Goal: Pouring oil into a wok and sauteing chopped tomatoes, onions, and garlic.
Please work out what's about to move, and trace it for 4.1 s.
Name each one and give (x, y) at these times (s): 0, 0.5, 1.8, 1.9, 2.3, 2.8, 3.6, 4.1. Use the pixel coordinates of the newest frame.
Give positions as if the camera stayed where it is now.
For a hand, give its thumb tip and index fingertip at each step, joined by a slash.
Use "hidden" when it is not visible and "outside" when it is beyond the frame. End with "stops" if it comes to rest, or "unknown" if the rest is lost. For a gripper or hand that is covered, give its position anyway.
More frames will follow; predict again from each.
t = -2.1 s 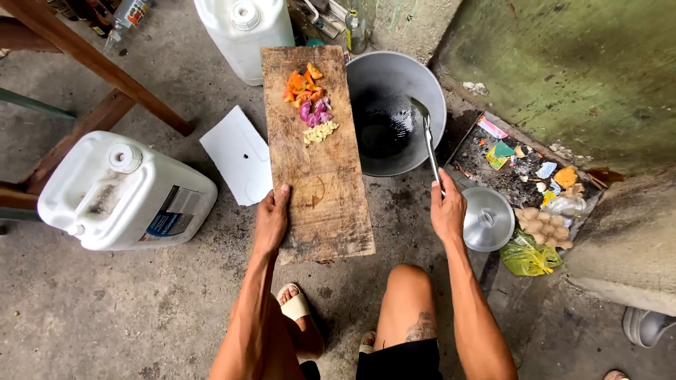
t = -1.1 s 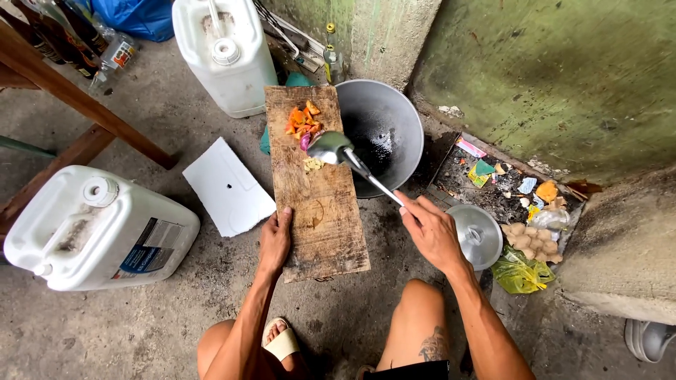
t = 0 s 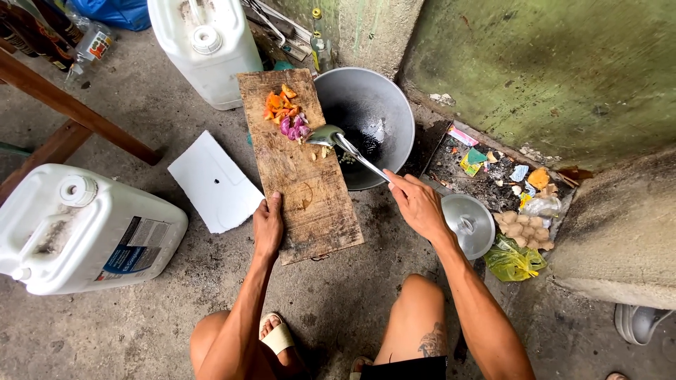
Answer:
wooden cutting board: (299, 165) (299, 158) (295, 156) (295, 155) (295, 158) (292, 162) (266, 166) (270, 165)
metal ladle: (354, 153) (352, 148) (361, 138) (357, 134) (375, 139) (362, 141) (374, 148) (368, 155)
chopped tomatoes: (281, 103) (282, 98) (277, 97) (277, 95) (279, 99) (276, 102) (244, 102) (247, 100)
chopped red onions: (294, 127) (296, 122) (290, 118) (289, 117) (291, 121) (289, 124) (260, 125) (263, 123)
chopped garlic: (331, 153) (339, 153) (347, 155) (347, 155) (347, 155) (347, 155) (347, 144) (349, 152)
left hand: (277, 192)/(282, 206) (278, 188)/(284, 200) (274, 182)/(280, 194) (273, 182)/(279, 196) (274, 184)/(274, 191) (271, 187)/(274, 196) (244, 204)/(249, 214) (245, 204)/(252, 224)
right hand: (393, 186)/(389, 170) (390, 180)/(385, 165) (398, 166)/(390, 151) (399, 165)/(391, 149) (414, 170)/(407, 154) (401, 167)/(393, 151) (390, 164)/(387, 156) (390, 170)/(388, 163)

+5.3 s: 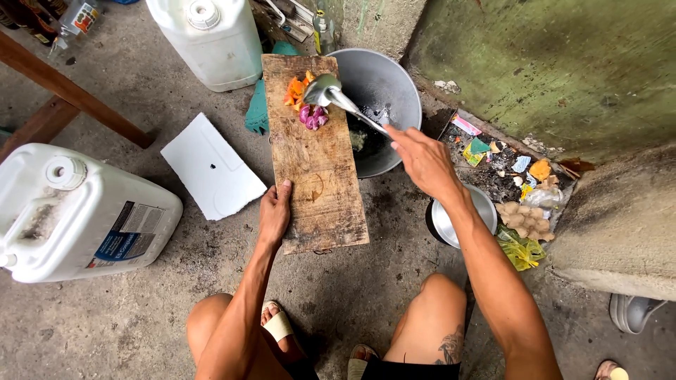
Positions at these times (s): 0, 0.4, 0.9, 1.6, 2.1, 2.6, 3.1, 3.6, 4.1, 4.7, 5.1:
wooden cutting board: (314, 154) (324, 162) (325, 157) (324, 158) (307, 145) (304, 129) (299, 117) (302, 112) (306, 106) (299, 103) outside
metal ladle: (351, 108) (367, 143) (340, 103) (380, 113) (355, 172) (362, 111) (333, 109) (345, 134) (346, 138) (371, 122) (461, 94)
chopped tomatoes: (298, 91) (315, 108) (318, 111) (335, 125) (335, 143) (341, 139) (349, 143) (343, 144) stops
chopped red onions: (313, 117) (328, 125) (348, 133) (349, 149) (342, 165) (351, 151) stops
left hand: (288, 182)/(290, 185) (303, 187)/(286, 191) (308, 182)/(302, 198) (304, 187)/(299, 205) (297, 177)/(292, 204) (287, 154)/(279, 182) (280, 146)/(266, 172) (276, 140)/(258, 167) (281, 125)/(258, 152) (270, 129)/(249, 163) outside/(23, 52)
right hand: (396, 148)/(387, 128) (417, 173)/(403, 154) (383, 140)/(374, 121) (413, 153)/(409, 135) (369, 224)/(373, 208) (363, 151)/(371, 146) (329, 138)/(335, 138) (347, 176)/(359, 163) (350, 177)/(359, 162) (372, 174)/(376, 155) (449, 156)/(452, 155)

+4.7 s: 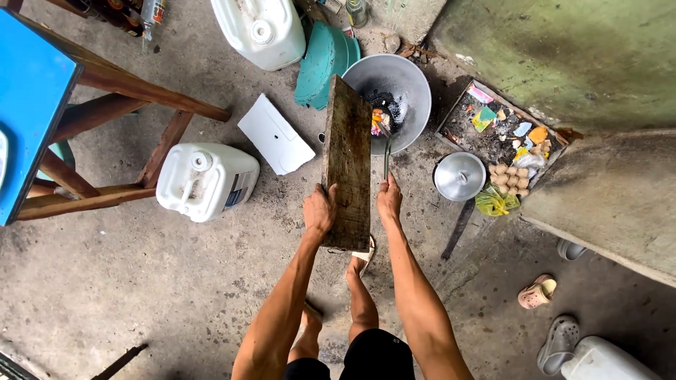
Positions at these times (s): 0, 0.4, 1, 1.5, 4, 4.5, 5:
wooden cutting board: (348, 165) (267, 150) outside outside hidden hidden hidden
metal ladle: (388, 151) (431, 161) (344, 174) (316, 184) (368, 124) (362, 147) (373, 124)
chopped tomatoes: (377, 118) (377, 118) (377, 118) (377, 118) (377, 118) (368, 101) (379, 83)
chopped red onions: (377, 129) (377, 129) (377, 129) (377, 129) (377, 129) (375, 118) (384, 101)
left hand: (336, 186)/(327, 196) (248, 181)/(252, 186) outside/(4, 129) (14, 134)/outside (306, 299)/(309, 289) (320, 255)/(321, 249) (316, 254)/(315, 248)
right hand: (387, 185)/(390, 171) (420, 195)/(424, 191) (327, 203)/(330, 205) (299, 218)/(302, 214) (374, 147)/(376, 137) (371, 168)/(373, 159) (380, 140)/(382, 140)

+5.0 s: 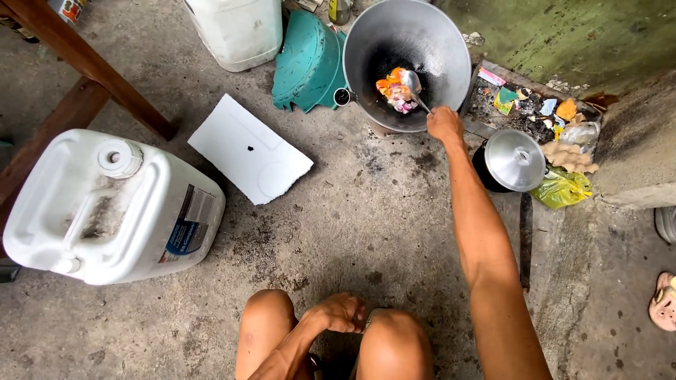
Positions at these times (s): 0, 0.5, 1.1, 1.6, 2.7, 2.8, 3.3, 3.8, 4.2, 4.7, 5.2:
metal ladle: (417, 96) (398, 89) (401, 96) (379, 87) (421, 114) (421, 106) (435, 109) (427, 113) (434, 102) (443, 86) (411, 107)
chopped tomatoes: (391, 82) (382, 96) (392, 91) (393, 86) (390, 107) (385, 104) (386, 104) (393, 93) (398, 89) (385, 91) (381, 105)
chopped red onions: (401, 101) (402, 108) (399, 109) (390, 98) (395, 116) (394, 117) (403, 114) (398, 105) (410, 109) (408, 111) (402, 115)
left hand: (362, 332)/(357, 321) (361, 332)/(358, 320) (365, 327)/(363, 314) (369, 327)/(366, 315) (377, 328)/(372, 316) (376, 328)/(371, 315) (372, 327)/(372, 309) (372, 327)/(373, 308) (370, 324)/(371, 303) (371, 326)/(368, 309) (379, 328)/(374, 315)
right hand: (431, 116)/(431, 119) (419, 117)/(416, 116) (415, 120)/(416, 119) (398, 115)/(397, 116) (445, 131)/(444, 125) (444, 134)/(440, 124) (459, 141)/(456, 128) (445, 139)/(444, 130) (455, 129)/(454, 121) (458, 109)/(457, 103) (436, 129)/(431, 119)

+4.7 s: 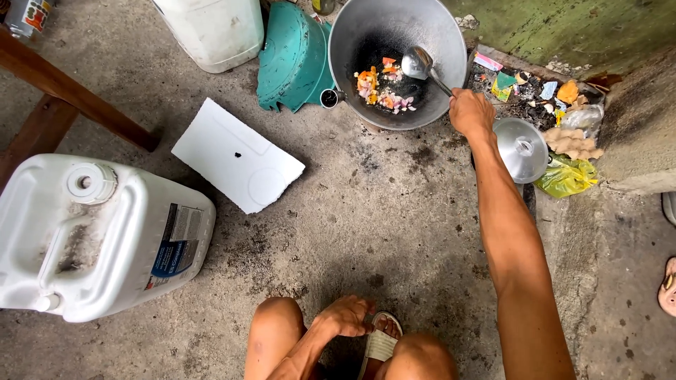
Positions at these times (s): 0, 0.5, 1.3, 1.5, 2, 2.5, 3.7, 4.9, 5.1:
metal ladle: (432, 75) (399, 100) (392, 86) (396, 93) (433, 87) (436, 100) (443, 91) (420, 97) (421, 66)
chopped tomatoes: (372, 83) (368, 100) (380, 107) (384, 111) (393, 96) (391, 97) (381, 93) (383, 91) (395, 96)
chopped red onions: (397, 102) (391, 108) (396, 109) (399, 108) (406, 102) (409, 105) (401, 95) (406, 106) (411, 103)
right hand: (449, 98)/(448, 92) (427, 122)/(421, 112) (420, 107)/(415, 105) (423, 114)/(421, 110) (467, 118)/(462, 102) (469, 132)/(460, 118) (461, 119)/(458, 112) (447, 120)/(441, 110) (449, 95)/(441, 79)

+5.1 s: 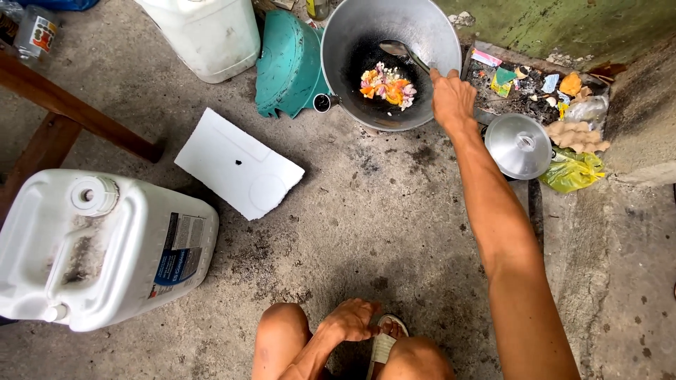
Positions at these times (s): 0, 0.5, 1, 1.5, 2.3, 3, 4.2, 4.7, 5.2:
metal ladle: (413, 58) (384, 70) (440, 86) (404, 99) (396, 101) (408, 91) (390, 95) (391, 106) (376, 81)
chopped tomatoes: (388, 90) (378, 92) (384, 98) (368, 102) (374, 85) (376, 89) (358, 97) (379, 86) (381, 92)
chopped red onions: (405, 96) (395, 100) (402, 100) (393, 108) (398, 97) (396, 103) (373, 111) (390, 99) (381, 108)
right hand: (443, 86)/(434, 70) (419, 99)/(401, 77) (459, 106)/(458, 104) (437, 126)/(432, 116) (419, 124)/(416, 128) (437, 111)/(434, 105) (425, 119)/(420, 111) (420, 119)/(418, 116) (413, 95)/(406, 98)

